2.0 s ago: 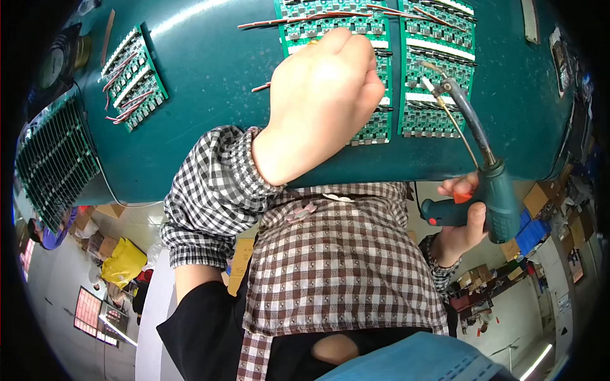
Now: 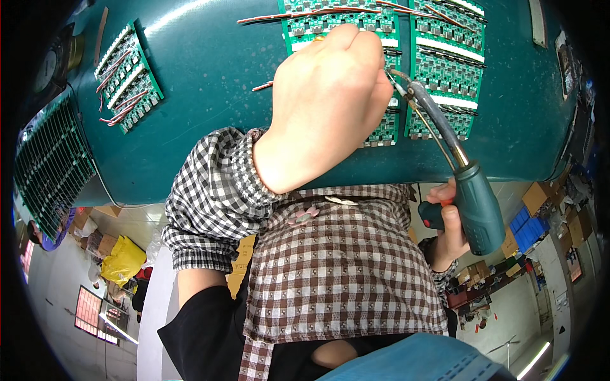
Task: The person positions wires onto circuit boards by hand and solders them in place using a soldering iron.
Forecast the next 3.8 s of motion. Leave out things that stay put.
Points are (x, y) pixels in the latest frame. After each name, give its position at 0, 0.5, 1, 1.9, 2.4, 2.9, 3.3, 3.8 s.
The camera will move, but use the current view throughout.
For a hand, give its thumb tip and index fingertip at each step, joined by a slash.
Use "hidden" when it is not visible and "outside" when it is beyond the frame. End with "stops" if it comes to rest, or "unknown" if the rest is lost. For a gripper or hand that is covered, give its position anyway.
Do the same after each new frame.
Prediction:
green soldering gun: (470, 183) (474, 184) (470, 182) (473, 184) (475, 180) (584, 225) (563, 170) (515, 188)
red, white and black wire: (267, 86) hidden hidden hidden (260, 86) (257, 86) (255, 86) (252, 85)
right hand: (445, 209)/(456, 173) (447, 212)/(451, 179) (446, 211)/(450, 181) (447, 210)/(451, 181) (452, 210)/(456, 177) (581, 196)/(580, 182) (556, 170)/(549, 154) (503, 213)/(491, 177)

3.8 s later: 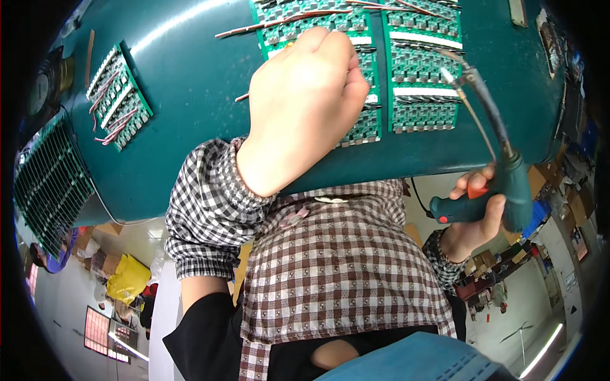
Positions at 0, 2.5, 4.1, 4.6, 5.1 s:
green soldering gun: (510, 172) (463, 177) (462, 177) (459, 175) (464, 177)
right hand: (501, 199)/(485, 165) (439, 205)/(440, 175) (436, 205)/(441, 173) (436, 203)/(444, 167) (440, 204)/(446, 169)

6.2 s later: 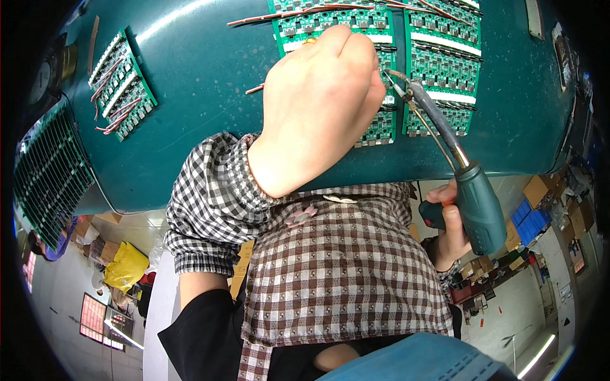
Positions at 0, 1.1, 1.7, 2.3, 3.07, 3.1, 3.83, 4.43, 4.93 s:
green soldering gun: (471, 183) (495, 182) (495, 183) (495, 184) (480, 185) (480, 185) (467, 180) stops
red, white and black wire: (258, 89) (271, 83) (266, 85) stops
left hand: (361, 69)/(362, 66) (340, 104)/(379, 79) (343, 97)/(376, 78) (345, 95)/(376, 77) (359, 72)/(361, 71) stops
right hand: (445, 208)/(447, 187) (475, 205)/(472, 180) (475, 206)/(474, 178) (476, 208)/(473, 183) (458, 210)/(461, 174) (457, 210)/(460, 174) (445, 204)/(450, 174) (439, 204)/(447, 174) (439, 201)/(447, 174)

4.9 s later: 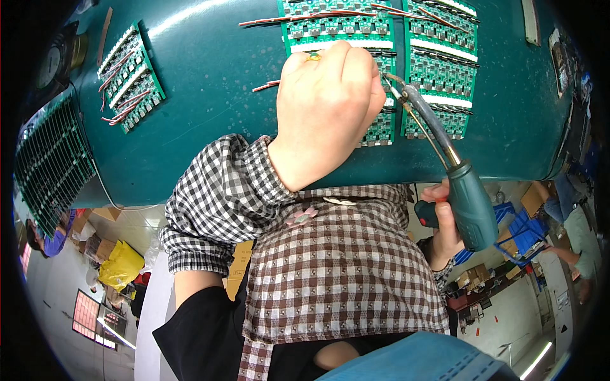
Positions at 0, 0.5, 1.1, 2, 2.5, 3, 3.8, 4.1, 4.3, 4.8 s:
green soldering gun: (462, 181) (466, 183) (511, 161) (525, 140) (526, 143) (525, 135) (523, 173) (510, 179) (499, 178) (485, 179)
red, white and black wire: hidden hidden hidden hidden outside (339, 41) (400, 69) (397, 69) hidden hidden
right hand: (437, 203)/(445, 177) (439, 207)/(445, 181) (503, 181)/(487, 157) (523, 160)/(505, 131) (524, 160)/(507, 132) (525, 152)/(507, 127) (515, 196)/(501, 163) (501, 203)/(494, 170) (481, 202)/(480, 176) (462, 205)/(466, 179)

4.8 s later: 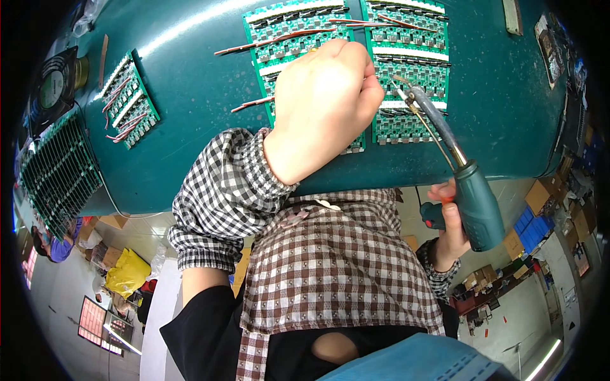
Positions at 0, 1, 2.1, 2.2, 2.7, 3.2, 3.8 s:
green soldering gun: (469, 180) (461, 176) (464, 178) (463, 178) (464, 177) (565, 208) (523, 169)
red, white and black wire: hidden (376, 75) hidden hidden hidden (320, 89) (335, 83)
right hand: (445, 207)/(449, 180) (426, 201)/(452, 172) (439, 199)/(442, 181) (440, 200)/(443, 181) (439, 202)/(443, 180) (552, 207)/(553, 187) (517, 184)/(505, 160)

